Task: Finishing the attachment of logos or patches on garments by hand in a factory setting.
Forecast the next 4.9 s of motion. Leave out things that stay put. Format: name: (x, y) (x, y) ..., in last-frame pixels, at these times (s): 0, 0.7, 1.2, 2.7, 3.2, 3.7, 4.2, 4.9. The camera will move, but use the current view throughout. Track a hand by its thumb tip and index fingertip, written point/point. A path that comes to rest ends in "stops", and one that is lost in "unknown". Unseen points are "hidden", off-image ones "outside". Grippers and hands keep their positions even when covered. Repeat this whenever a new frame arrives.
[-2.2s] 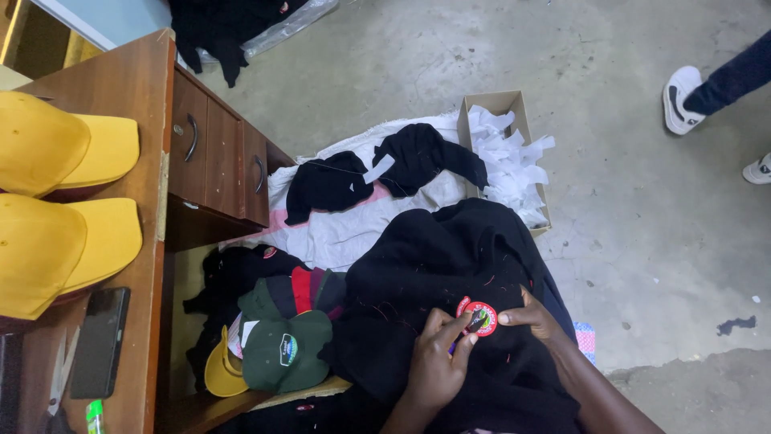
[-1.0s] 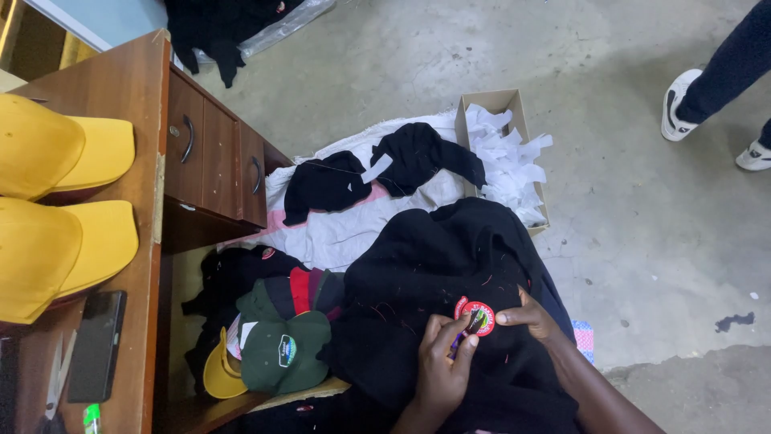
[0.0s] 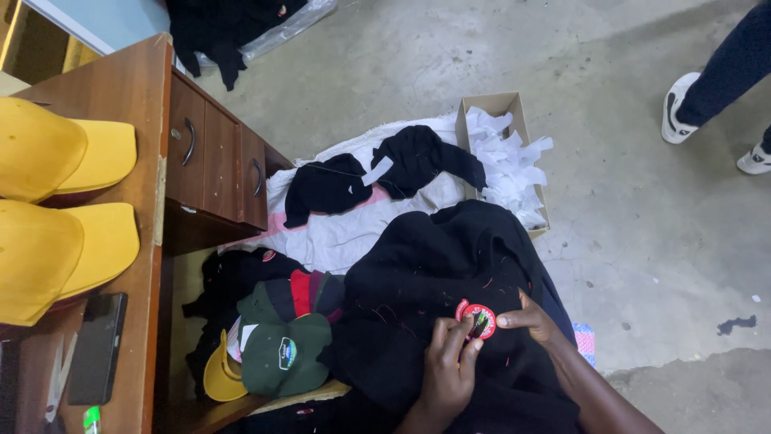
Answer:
purple thread snips: (472, 333) (467, 330) (470, 334) (466, 341) (470, 337) (467, 338) (464, 338) (455, 345)
left hand: (475, 340)/(472, 317) (471, 334)/(469, 317) (479, 341)/(475, 318) (476, 344)/(476, 320) (472, 344)/(475, 325) (472, 342)/(472, 322) (474, 341)/(473, 320) (479, 355)/(478, 330)

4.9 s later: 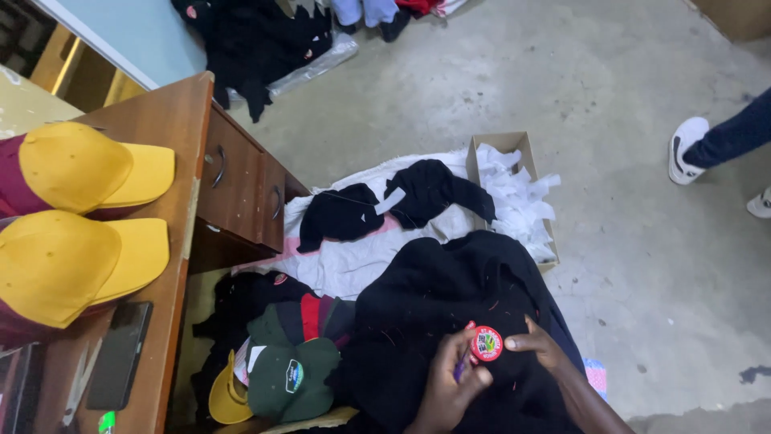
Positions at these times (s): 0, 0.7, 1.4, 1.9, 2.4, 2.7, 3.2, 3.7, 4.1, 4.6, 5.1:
black sweater with red badge: (458, 328) (448, 326) (457, 311) (445, 335) (448, 332) (454, 334) (449, 331) stops
purple thread snips: (461, 364) (410, 368) (138, 415) (126, 420) outside stops
green lighter: (107, 423) (107, 423) (107, 423) outside (486, 369) (460, 380) (459, 361) (460, 357) (461, 359) stops
left hand: (484, 372)/(484, 349) (408, 376)/(420, 367) (108, 424)/(111, 414) outside (479, 375)/(493, 376) (449, 364)/(474, 362) (449, 344)/(460, 376) (451, 335)/(463, 364) (453, 339)/(464, 366) (460, 347)/(469, 374) (456, 340)/(468, 367)
right hand: (506, 344)/(502, 313) (436, 297)/(434, 293) (511, 337)/(515, 308) (510, 353)/(503, 307) (512, 357)/(511, 332) (516, 342)/(514, 329) (495, 339)/(489, 325) stops

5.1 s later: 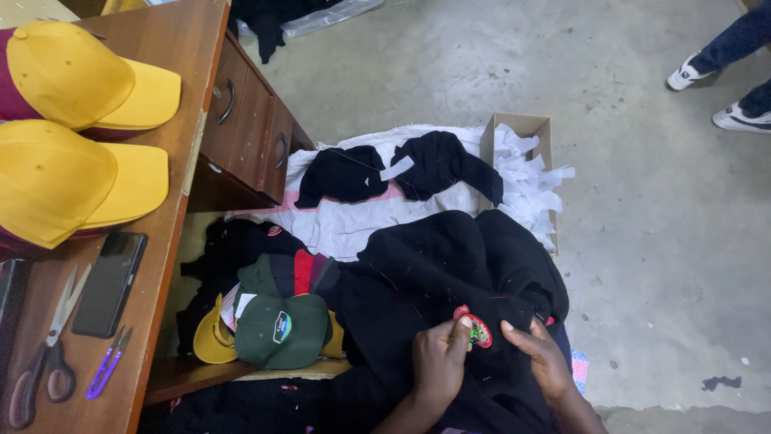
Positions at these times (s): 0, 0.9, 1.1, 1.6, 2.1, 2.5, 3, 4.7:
black sweater with red badge: (458, 306) (462, 306) (462, 305) (462, 306) (462, 304) (462, 304) (471, 299) (507, 168)
green lighter: (471, 336) (462, 323) (456, 319) (454, 329) (450, 329) (466, 333) (373, 251) (344, 266)
left hand: (465, 319)/(471, 346) (455, 305)/(451, 336) (449, 302)/(444, 334) (447, 314)/(445, 344) (445, 316)/(444, 344) (462, 327)/(460, 352) (403, 269)/(398, 249) (365, 283)/(370, 287)
right hand: (503, 323)/(494, 309) (504, 323)/(496, 307) (506, 322)/(497, 307) (510, 319)/(504, 306) (515, 328)/(517, 313) (511, 320)/(506, 307) (517, 329)/(500, 326) (475, 184)/(459, 169)

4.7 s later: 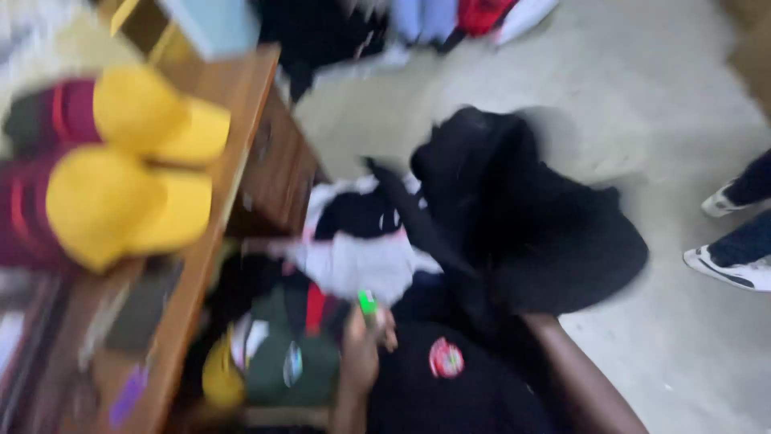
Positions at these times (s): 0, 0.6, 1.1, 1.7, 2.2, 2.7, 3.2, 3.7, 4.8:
black sweater with red badge: (518, 223) (488, 300) (501, 302) (488, 232) (483, 327) (493, 355) (495, 343) (495, 340) (478, 338)
green lighter: (367, 304) (454, 349) (469, 357) (391, 202) (378, 348) (403, 430) (418, 287) (427, 265) (156, 389)
left hand: (386, 320)/(390, 325) (451, 336)/(459, 330) (460, 358)/(463, 350) (388, 208)/(380, 207) (377, 371)/(359, 375) outside (440, 314)/(452, 294) (418, 269)/(419, 256) (168, 407)/(146, 382)
right hand: (489, 235)/(474, 221) (512, 288)/(506, 285) (545, 323)/(553, 323) (563, 193)/(555, 184) (580, 333)/(575, 330) outside (476, 397)/(475, 358) (470, 389)/(461, 365) (480, 361)/(477, 349)

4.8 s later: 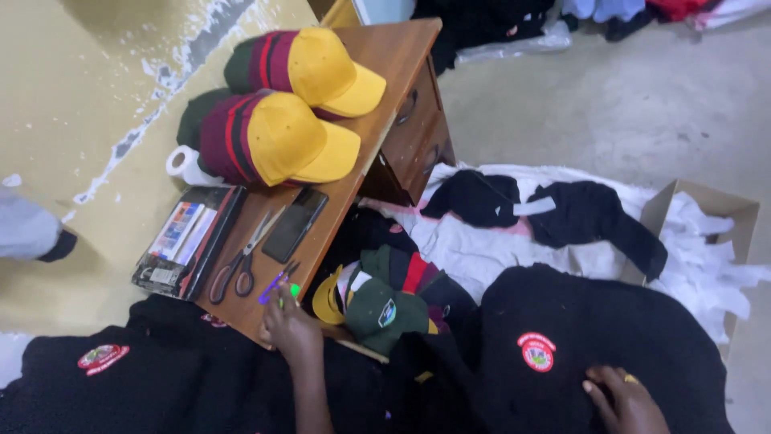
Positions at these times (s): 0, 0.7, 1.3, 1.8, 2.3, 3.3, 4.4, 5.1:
black sweater with red badge: (473, 199) (473, 199) (473, 199) (473, 199) (458, 151) (587, 365) (596, 353) (623, 380)
purple thread snips: (276, 283) (281, 269) (450, 246) hidden hidden hidden hidden (386, 284)
loose white thread: hidden hidden hidden hidden hidden hidden (497, 379) (487, 321)
left hand: (294, 309)/(284, 283) (275, 280)/(281, 269) (447, 248)/(450, 238) (495, 256)/(494, 258) (478, 187)/(483, 189) unknown
right hand: (587, 386)/(587, 372) (584, 389)/(586, 380) (589, 337)/(594, 346) (584, 377)/(579, 394) unknown

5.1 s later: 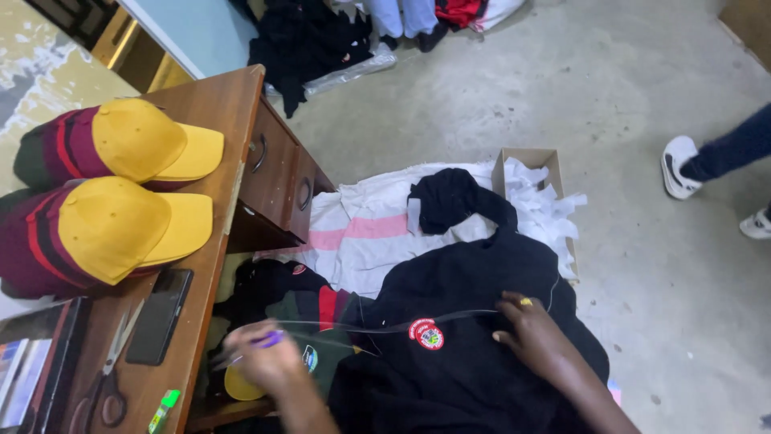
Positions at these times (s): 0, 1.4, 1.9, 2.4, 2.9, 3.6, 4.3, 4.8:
black sweater with red badge: (476, 332) (464, 320) (464, 320) (461, 315) (464, 317) stops
purple thread snips: (259, 342) (308, 362) (428, 340) (394, 322) (393, 310) (433, 330) (440, 360) (398, 347)
loose white thread: (385, 328) (396, 375) (468, 320) (457, 284) (452, 276) (460, 282) (414, 322) (438, 324)
left hand: (245, 334)/(247, 339) (326, 356)/(333, 365) (444, 336)/(459, 338) (406, 304)/(409, 320) (399, 298)/(410, 300) (447, 336)/(447, 321) (445, 358)/(453, 371) (419, 344)/(433, 347)
right hand: (492, 334)/(491, 303) (438, 414)/(437, 416) (480, 304)/(477, 309) (432, 320)/(439, 326) (432, 327)/(438, 301) (465, 323)/(483, 323) (474, 302)/(465, 319) (472, 383)/(487, 399)

